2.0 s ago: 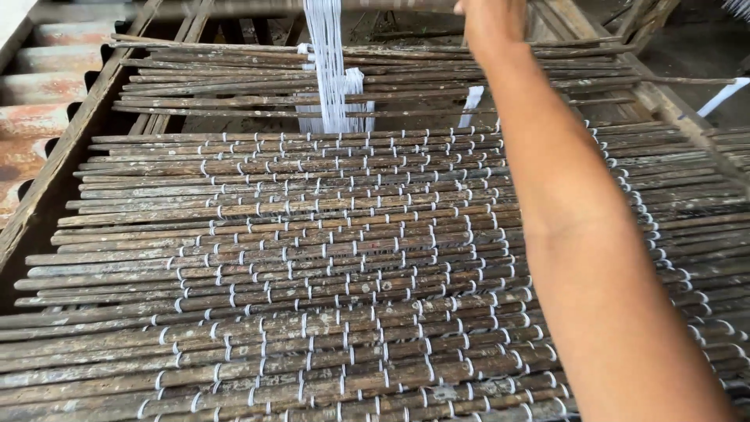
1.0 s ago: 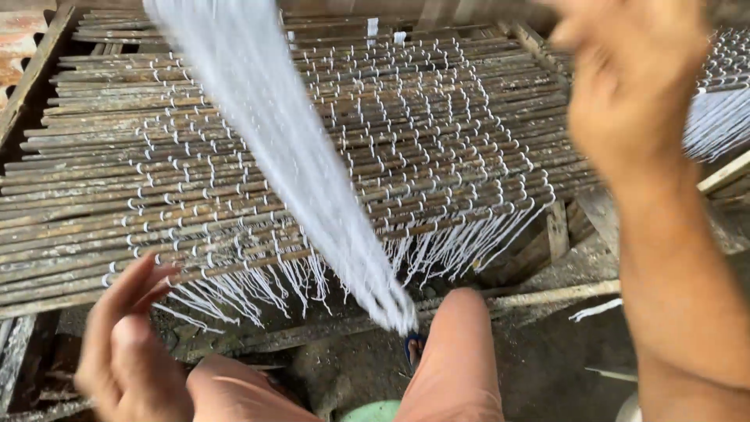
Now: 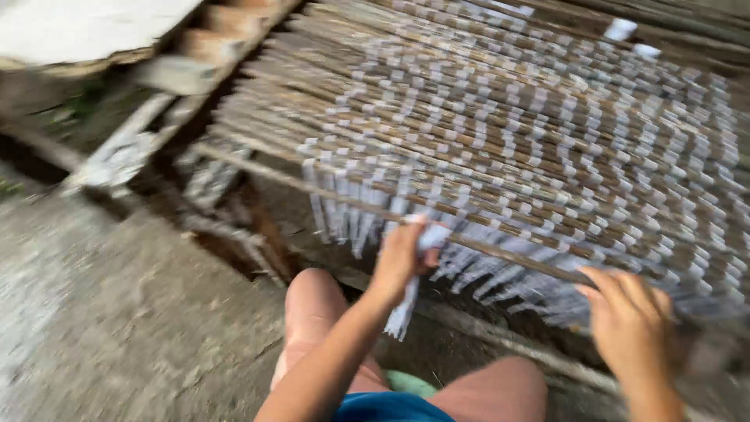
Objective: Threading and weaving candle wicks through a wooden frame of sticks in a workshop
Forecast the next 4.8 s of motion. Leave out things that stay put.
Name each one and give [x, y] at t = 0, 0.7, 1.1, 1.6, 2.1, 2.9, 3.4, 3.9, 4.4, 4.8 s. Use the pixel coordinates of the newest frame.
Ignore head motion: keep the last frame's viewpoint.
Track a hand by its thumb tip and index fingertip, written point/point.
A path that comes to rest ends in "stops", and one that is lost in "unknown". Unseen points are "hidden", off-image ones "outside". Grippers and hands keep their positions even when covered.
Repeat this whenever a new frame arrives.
long wooden stick: [469, 243] [517, 261] stops
bundle of white wicks: [416, 270] [417, 258] [419, 258] [413, 250] [417, 250] [422, 253] [419, 256] [416, 251] stops
left hand: [424, 230]/[435, 243] [413, 217]/[419, 246] [415, 225]/[435, 249] [419, 256]/[414, 244] [423, 253]/[421, 249] [428, 246]/[426, 250] [429, 254]/[427, 250] [425, 249]/[422, 252] [428, 253]/[426, 252] [438, 257]/[436, 252]
right hand: [589, 291]/[583, 271] [558, 284]/[574, 269] [566, 282]/[583, 265] [544, 313]/[537, 303] [446, 264]/[444, 248] [431, 247]/[432, 241] [434, 241]/[432, 235] [443, 243]/[442, 238] [452, 245]/[450, 241] [436, 251]/[436, 244]

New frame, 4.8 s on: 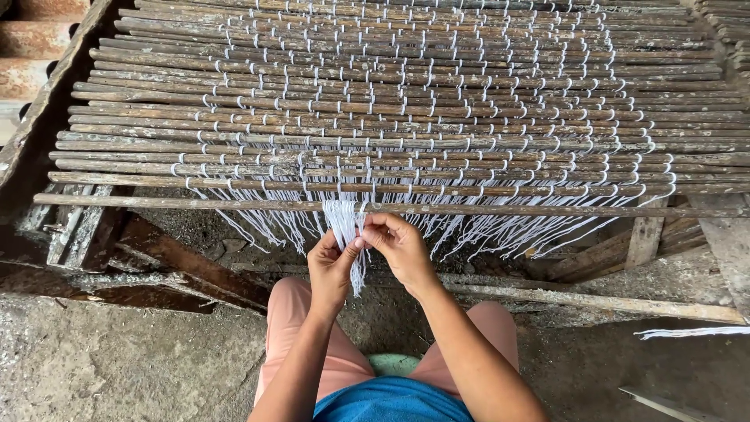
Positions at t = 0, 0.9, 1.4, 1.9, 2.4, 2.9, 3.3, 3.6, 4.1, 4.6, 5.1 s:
bundle of white wicks: [346, 232] [333, 234] [333, 229] [324, 232] [318, 232] stops
left hand: [365, 235]/[362, 230] [347, 239]/[340, 223] [347, 237]/[344, 227] [340, 240]/[337, 232] [331, 243]/[326, 233] stops
right hand: [363, 228]/[361, 221] [347, 233]/[350, 237] [368, 222]/[358, 227] [376, 226]/[369, 235] [345, 229]/[342, 229] [381, 222]/[369, 232] [535, 217]/[512, 214] [626, 221]/[613, 232] [634, 227]/[626, 230] [654, 222]/[634, 222] [549, 261]/[533, 276]

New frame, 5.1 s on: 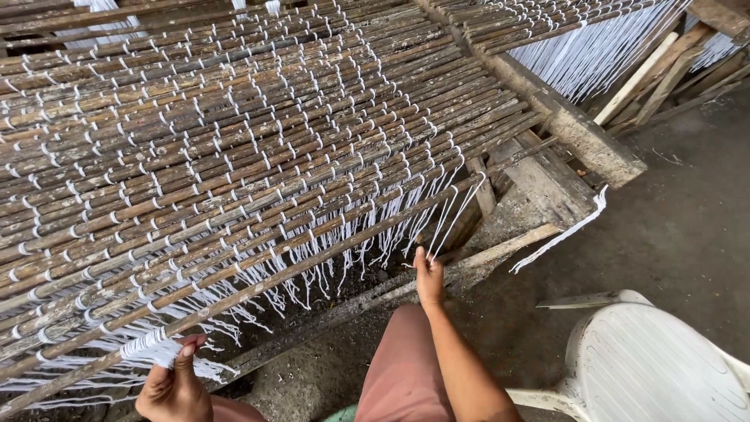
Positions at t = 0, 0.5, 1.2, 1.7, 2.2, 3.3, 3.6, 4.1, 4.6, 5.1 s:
bundle of white wicks: [162, 352] [167, 347] [177, 349] [168, 353] [167, 350] [154, 352] [156, 350] [177, 335] [163, 347] [165, 340]
left hand: [188, 349]/[181, 343] [193, 350]/[191, 342] [181, 346]/[188, 347] [176, 349]/[185, 355] [181, 347]/[184, 350] [177, 350]/[169, 341] [181, 348]/[173, 339] [191, 335]/[195, 337] [164, 353]/[173, 347] [164, 350]/[178, 346]
right hand: [420, 248]/[416, 267] [400, 294]/[404, 305] [356, 322]/[363, 330] [188, 344]/[184, 331] [210, 328]/[210, 320] [415, 213]/[405, 225] [420, 213]/[407, 226] [335, 352]/[347, 356] [190, 330]/[186, 324] [207, 318]/[200, 319]

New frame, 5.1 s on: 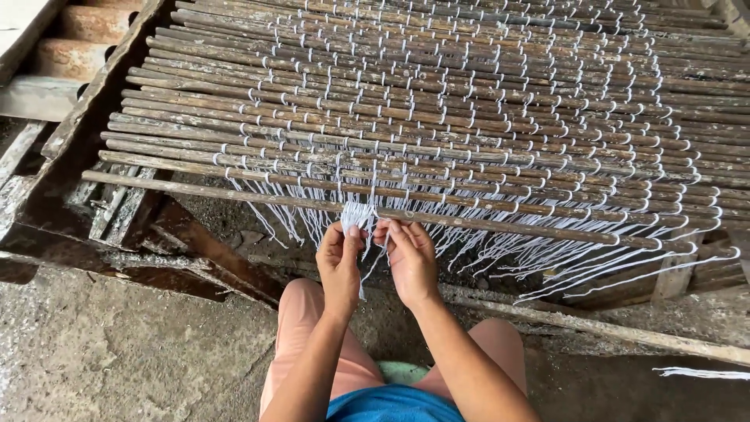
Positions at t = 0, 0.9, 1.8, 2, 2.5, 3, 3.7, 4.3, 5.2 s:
bundle of white wicks: [356, 223] [344, 224] [345, 225] [342, 225] [340, 227] [338, 226] [339, 226] [339, 224] [353, 224]
right hand: [392, 226]/[386, 223] [390, 225]/[382, 237] [376, 228]/[365, 243] [384, 230]/[366, 241] [425, 237]/[407, 246] [438, 239]/[420, 250] [459, 241]/[437, 253] [543, 246]/[520, 251] [363, 235]/[364, 222]

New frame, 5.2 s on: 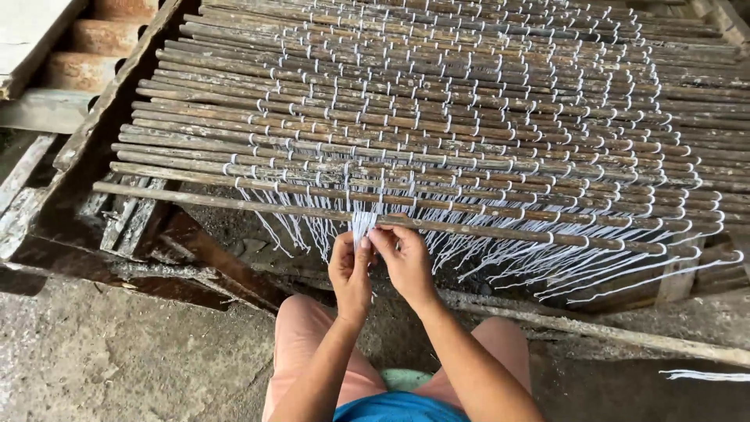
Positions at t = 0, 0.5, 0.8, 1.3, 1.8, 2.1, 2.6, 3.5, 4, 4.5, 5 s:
bundle of white wicks: [362, 227] [358, 232] [355, 231] [355, 232] [354, 232] [356, 230] [354, 231] [327, 228] [327, 229] [328, 226] [314, 228]
left hand: [362, 239]/[369, 239] [365, 240]/[367, 237] [363, 240]/[365, 238] [364, 237]/[364, 240] [352, 236]/[361, 237] [353, 237]/[361, 240] [349, 235]/[359, 234] [329, 230]/[335, 236] [328, 231]/[334, 234] [324, 233]/[327, 230] [304, 233]/[311, 231]
right hand: [372, 238]/[372, 226] [399, 231]/[397, 223] [471, 237]/[455, 238] [479, 246]/[451, 254] [403, 357]/[415, 354] [360, 240]/[365, 240] [392, 236]/[387, 236] [399, 233]/[386, 235] [425, 230]/[396, 242] [395, 350]/[407, 342] [330, 230]/[331, 230]

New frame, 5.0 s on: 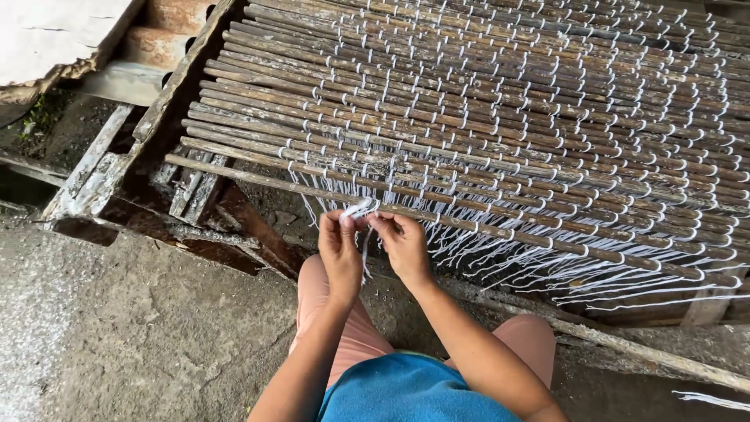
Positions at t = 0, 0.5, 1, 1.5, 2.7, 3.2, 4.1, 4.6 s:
bundle of white wicks: [355, 213] [337, 208] [332, 207] [334, 207] [291, 198] stops
left hand: [346, 217]/[352, 216] [335, 217]/[341, 216] [334, 211]/[340, 216] [333, 213]/[339, 217] [290, 201]/[293, 201] [302, 201]/[301, 207] [291, 214]/[295, 218] [289, 219]/[290, 218]
right hand: [369, 217]/[370, 217] [355, 221]/[345, 211] [397, 213]/[376, 223] [361, 287]/[369, 282] [344, 214]/[334, 222] [340, 252]/[333, 261] [359, 251]/[356, 261] [368, 273]/[380, 259]

